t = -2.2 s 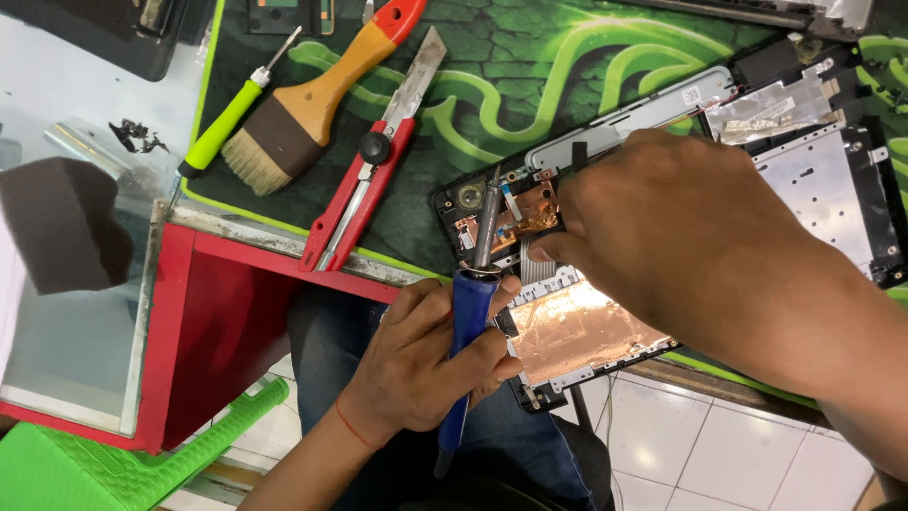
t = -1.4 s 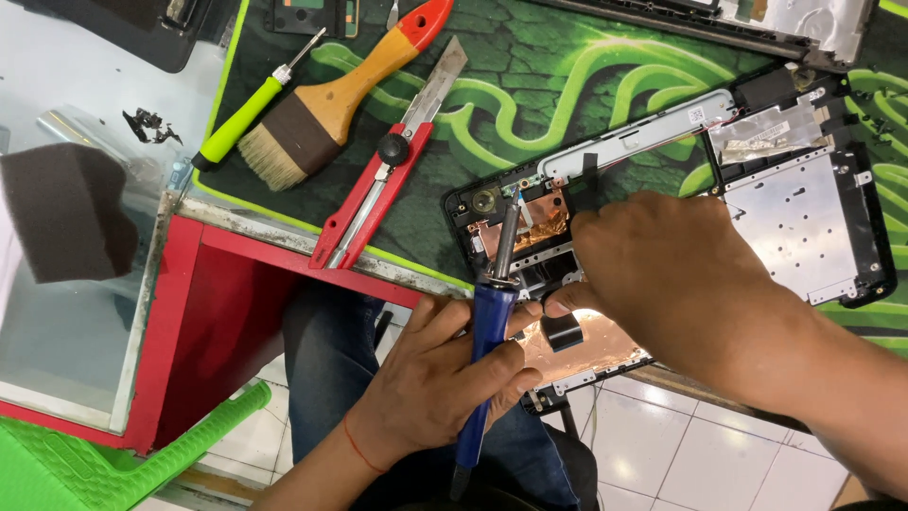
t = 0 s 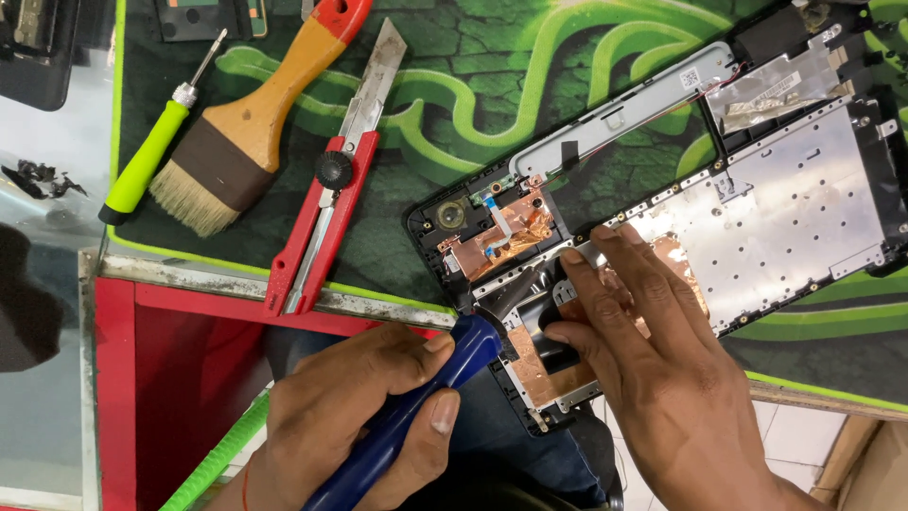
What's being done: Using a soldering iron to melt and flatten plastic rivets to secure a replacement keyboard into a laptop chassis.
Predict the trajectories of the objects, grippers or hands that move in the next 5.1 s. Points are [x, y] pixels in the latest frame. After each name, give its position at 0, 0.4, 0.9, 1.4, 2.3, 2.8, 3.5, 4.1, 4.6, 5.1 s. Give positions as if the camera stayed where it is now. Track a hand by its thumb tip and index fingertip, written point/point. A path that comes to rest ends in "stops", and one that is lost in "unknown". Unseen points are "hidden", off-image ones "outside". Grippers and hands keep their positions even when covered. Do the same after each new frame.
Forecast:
blue soldering iron: [443, 376] [462, 372] [475, 377] [512, 297] [470, 360] [486, 347] [479, 351] [551, 274] [530, 337] [530, 327]
laptop chassis with metal keyboard plate: [674, 213] [670, 206] [675, 206] [682, 205] [690, 208] [687, 207] [692, 210] stops
left hand: [449, 407]/[443, 348] [476, 402]/[471, 361] [492, 412]/[475, 377] [572, 369]/[543, 327] [474, 390]/[475, 334] [496, 378]/[496, 334] [487, 400]/[478, 323] [623, 351]/[560, 323] [541, 382]/[533, 301] [544, 351]/[519, 335]
right hand: [558, 331]/[565, 257] [554, 328]/[567, 252] [554, 328]/[565, 253] [565, 337]/[571, 258] [558, 332]/[581, 261] [558, 335]/[579, 262] [560, 336]/[578, 264] [588, 333]/[582, 262] [573, 333]/[588, 257] [561, 330]/[611, 244]

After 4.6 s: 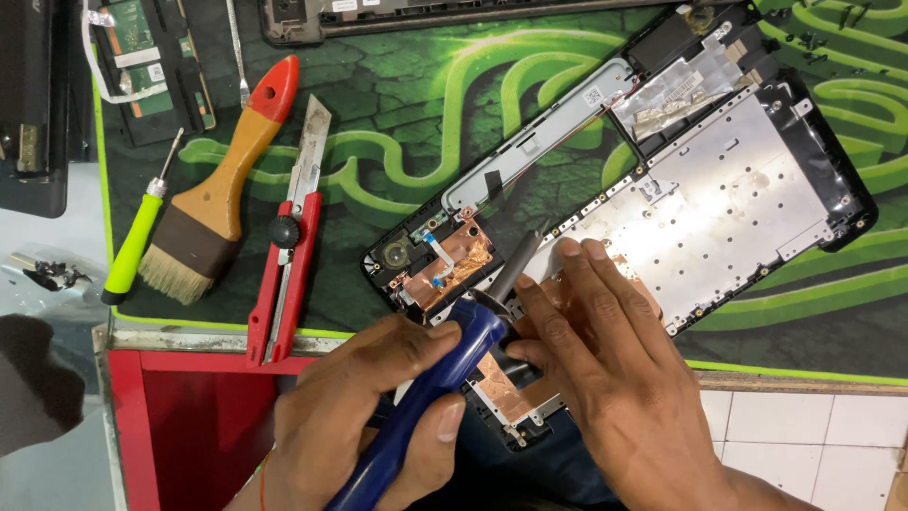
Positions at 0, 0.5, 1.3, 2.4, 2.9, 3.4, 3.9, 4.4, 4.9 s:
blue soldering iron: [445, 365] [449, 355] [490, 355] [469, 322] [452, 340] [461, 337] [489, 341] [436, 277] [512, 286]
left hand: [457, 405]/[448, 331] [454, 376]/[446, 362] [511, 377]/[489, 366] [511, 445]/[481, 284] [453, 359]/[446, 330] [473, 358]/[469, 332] [518, 367]/[505, 339] [509, 411]/[493, 267] [575, 355]/[529, 317]
right hand: [526, 349]/[523, 277] [516, 347]/[543, 262] [542, 350]/[545, 264] [518, 345]/[540, 263] [513, 343]/[543, 270] [519, 341]/[543, 267] [521, 336]/[549, 265] [520, 346]/[540, 263] [534, 346]/[549, 261]

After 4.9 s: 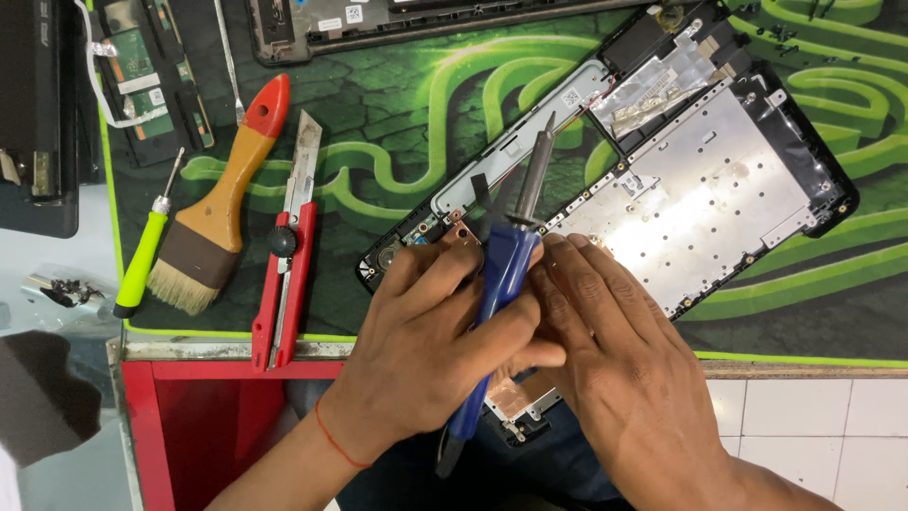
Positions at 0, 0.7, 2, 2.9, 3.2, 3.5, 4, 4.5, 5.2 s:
blue soldering iron: [499, 284] [476, 359] [522, 447] [459, 411] [472, 387] [480, 377] [500, 357] [438, 383] [511, 305]
laptop chassis with metal keyboard plate: [604, 216] [594, 227] [545, 259] [535, 277] [536, 277] [535, 279] [538, 279] [547, 280] [554, 284]
left hand: [562, 349]/[517, 314] [515, 380]/[502, 375] [552, 474]/[537, 426] [483, 458]/[461, 373] [474, 411]/[470, 351] [484, 398]/[484, 343] [515, 365]/[519, 362] [416, 379]/[423, 390] [578, 351]/[541, 329]
right hand: [527, 342]/[536, 259] [523, 344]/[545, 265] [527, 260]/[539, 243] [554, 255]/[577, 262] [559, 253]/[579, 266] [559, 255]/[581, 265] [565, 258]/[590, 267] stops

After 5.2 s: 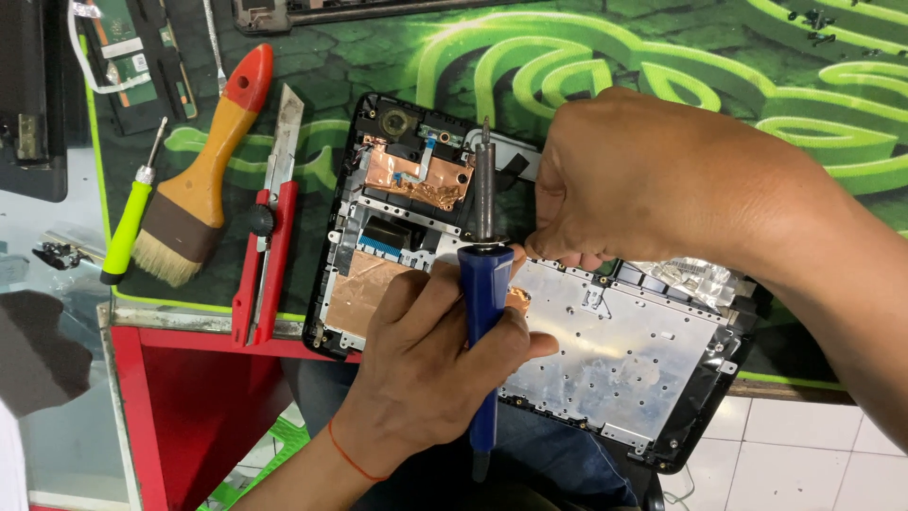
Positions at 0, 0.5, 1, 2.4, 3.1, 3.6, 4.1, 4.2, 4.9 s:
blue soldering iron: [484, 298] [401, 417] [450, 412] [467, 363] [487, 310] [380, 377] [390, 444] [430, 431] [484, 392]
left hand: [549, 352]/[514, 325] [426, 467]/[402, 375] [451, 442]/[442, 388] [471, 367]/[465, 362] [571, 366]/[517, 337] [487, 440]/[461, 400] [426, 505]/[378, 419] [438, 473]/[399, 410] [499, 403]/[486, 379]
right hand: [549, 250]/[574, 264] [546, 248]/[575, 267] [551, 246]/[562, 265] [553, 246]/[590, 271] [547, 248]/[580, 269] [547, 249]/[576, 271] [561, 249]/[579, 276] [598, 244]/[592, 279] [576, 259]/[595, 276]

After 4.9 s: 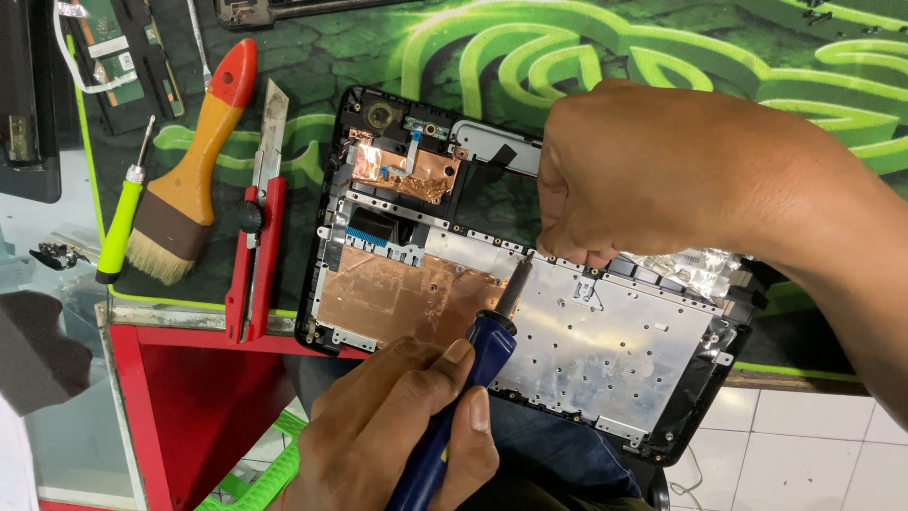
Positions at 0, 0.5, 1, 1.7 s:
blue soldering iron: [470, 380] [487, 375] [406, 323] [496, 311]
left hand: [484, 391]/[472, 368] [501, 378]/[490, 368] [495, 401]/[447, 305] [574, 395]/[533, 329]

